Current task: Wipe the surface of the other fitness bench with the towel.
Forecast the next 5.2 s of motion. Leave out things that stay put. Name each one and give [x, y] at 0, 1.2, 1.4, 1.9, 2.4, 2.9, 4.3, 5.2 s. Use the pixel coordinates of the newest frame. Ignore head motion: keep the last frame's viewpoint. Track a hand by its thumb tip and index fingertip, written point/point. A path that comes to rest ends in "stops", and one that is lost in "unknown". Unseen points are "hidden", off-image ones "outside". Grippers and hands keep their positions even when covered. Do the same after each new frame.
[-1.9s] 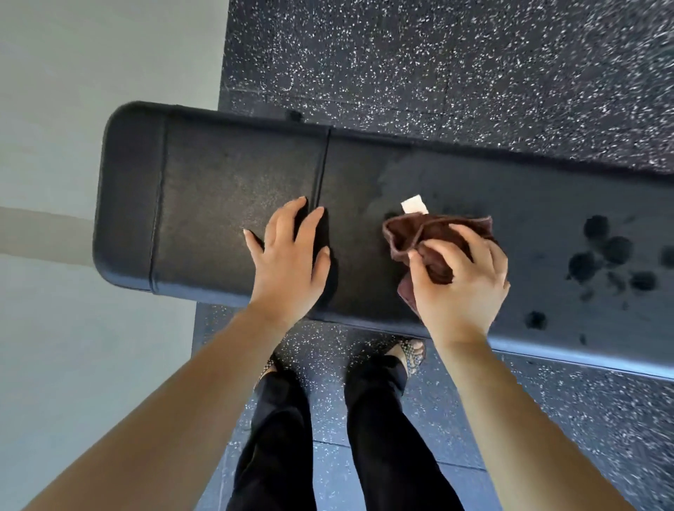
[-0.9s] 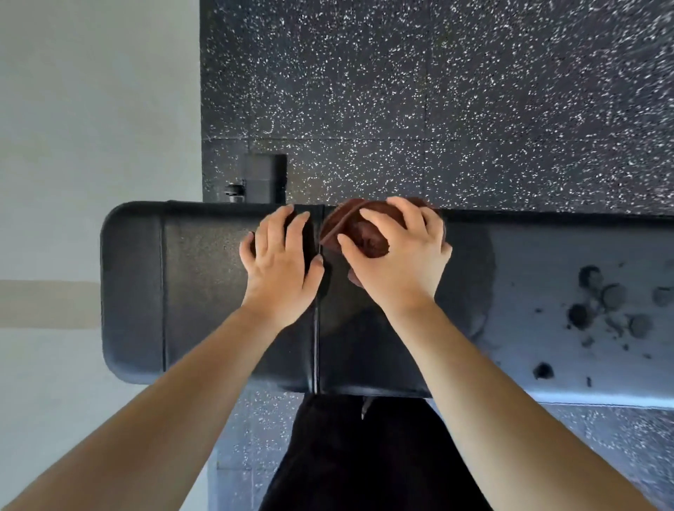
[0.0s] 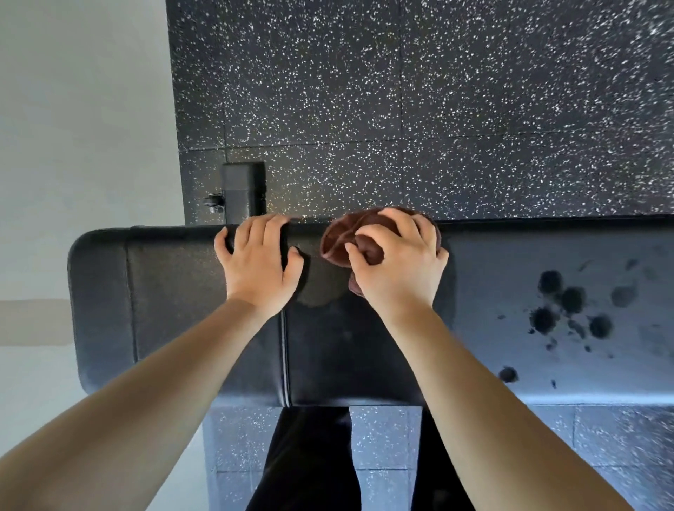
brown towel: [369, 243] [480, 327] [488, 334] [481, 376] [490, 373] [606, 347] [573, 244] [652, 237]
left hand: [290, 248]/[282, 221] [399, 309]/[394, 266] [374, 358]/[382, 317] [354, 380]/[357, 345] [378, 370]/[363, 339] [503, 338]/[478, 301] [494, 255]/[471, 217] [555, 251]/[542, 217]
right hand: [352, 243]/[359, 236] [463, 342]/[468, 331] [471, 332]/[479, 323] [464, 383]/[470, 372] [471, 390]/[473, 378] [590, 356]/[589, 341] [555, 245]/[566, 227] [645, 235]/[647, 224]

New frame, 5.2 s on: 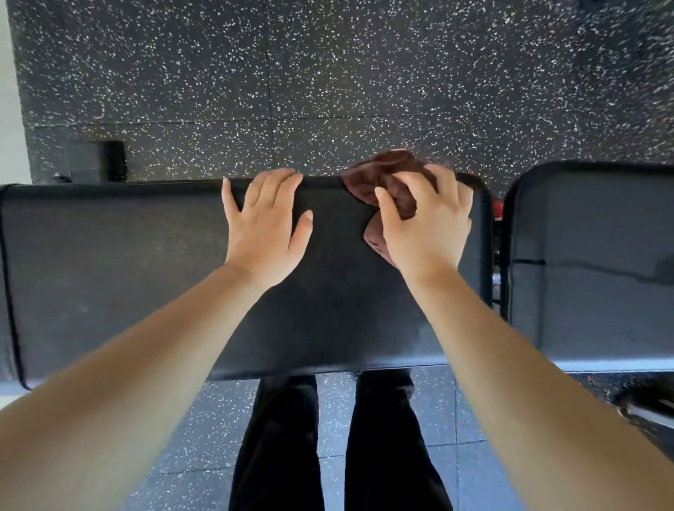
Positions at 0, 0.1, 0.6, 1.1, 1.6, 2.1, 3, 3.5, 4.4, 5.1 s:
brown towel: [392, 193] [407, 225] [434, 198] [435, 207] [449, 245] [430, 305] [412, 288] [412, 234] [341, 178] [414, 184]
left hand: [304, 210]/[296, 176] [318, 213]/[302, 175] [340, 218]/[304, 180] [338, 217]/[303, 179] [343, 233]/[314, 188] [326, 298]/[318, 246] [327, 305]/[320, 255] [340, 248]/[324, 198] [257, 205]/[227, 171] [319, 202]/[302, 169]
right hand: [380, 190]/[391, 180] [396, 230]/[407, 217] [424, 203]/[431, 187] [427, 209]/[432, 197] [441, 255]/[449, 236] [426, 307]/[433, 297] [406, 289]/[414, 279] [391, 232]/[405, 211] [323, 167]/[329, 157] [401, 182]/[407, 172]

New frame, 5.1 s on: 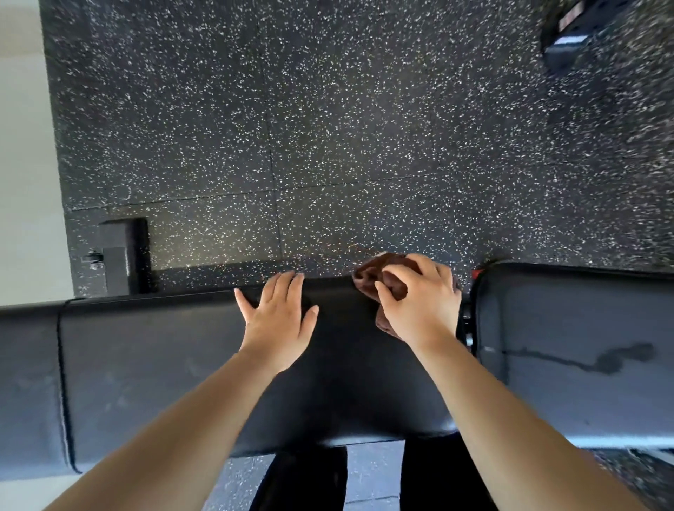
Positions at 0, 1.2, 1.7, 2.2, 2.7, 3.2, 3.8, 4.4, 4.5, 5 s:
brown towel: [392, 284] [658, 279] outside outside outside outside [599, 319] [556, 293] [557, 301] [551, 364]
left hand: [313, 304]/[298, 272] [567, 284]/[541, 257] [645, 281]/[609, 265] outside outside outside [491, 336]/[493, 291] [456, 347]/[448, 307] [464, 350]/[451, 310] [446, 374]/[439, 336]
right hand: [380, 284]/[385, 273] [652, 258]/[638, 246] outside outside outside outside [563, 337]/[568, 325] [538, 300]/[529, 289] [534, 320]/[526, 307] [525, 381]/[519, 368]

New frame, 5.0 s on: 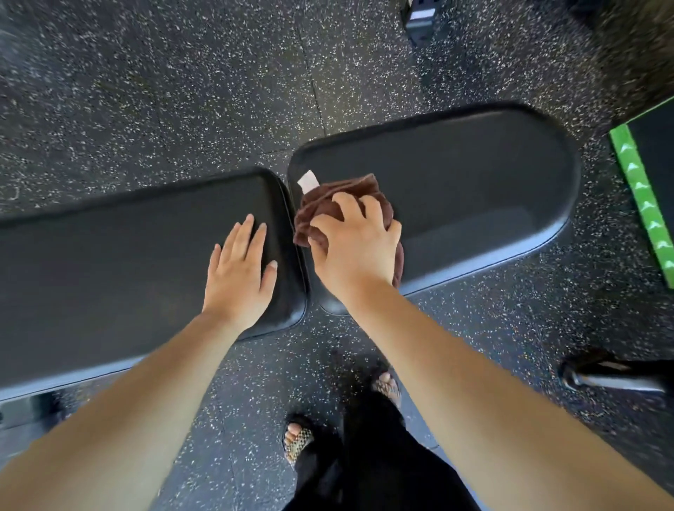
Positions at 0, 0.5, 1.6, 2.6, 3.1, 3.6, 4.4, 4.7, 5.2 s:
brown towel: [343, 216] [320, 189] [324, 278] [453, 258] [541, 199] [436, 268] [356, 302] [368, 414] hidden
left hand: [271, 263]/[261, 227] [271, 261]/[260, 226] [266, 257]/[259, 225] [365, 236]/[355, 205] [435, 232]/[430, 195] [374, 278]/[372, 242] [299, 319]/[294, 287] [249, 416]/[245, 340] unknown
right hand: [319, 235]/[319, 230] [287, 195]/[286, 182] [295, 286]/[296, 271] [436, 259]/[440, 249] [563, 174]/[566, 162] [416, 275]/[420, 269] [339, 318]/[339, 306] [343, 419]/[342, 388] unknown

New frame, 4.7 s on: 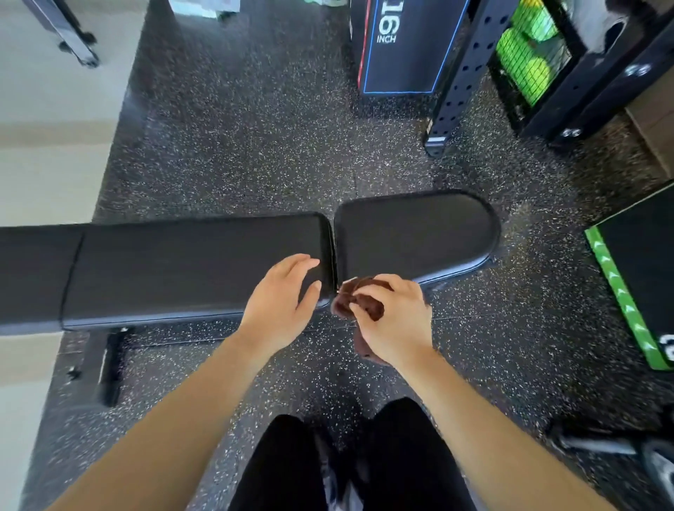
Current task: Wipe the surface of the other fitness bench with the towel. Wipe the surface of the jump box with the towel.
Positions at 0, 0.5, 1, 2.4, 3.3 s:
brown towel: [365, 308] [451, 377] outside outside outside
left hand: [316, 280]/[316, 258] [345, 308]/[339, 245] [671, 310]/[624, 246] outside outside
right hand: [353, 305]/[354, 295] [425, 369]/[430, 335] outside outside outside

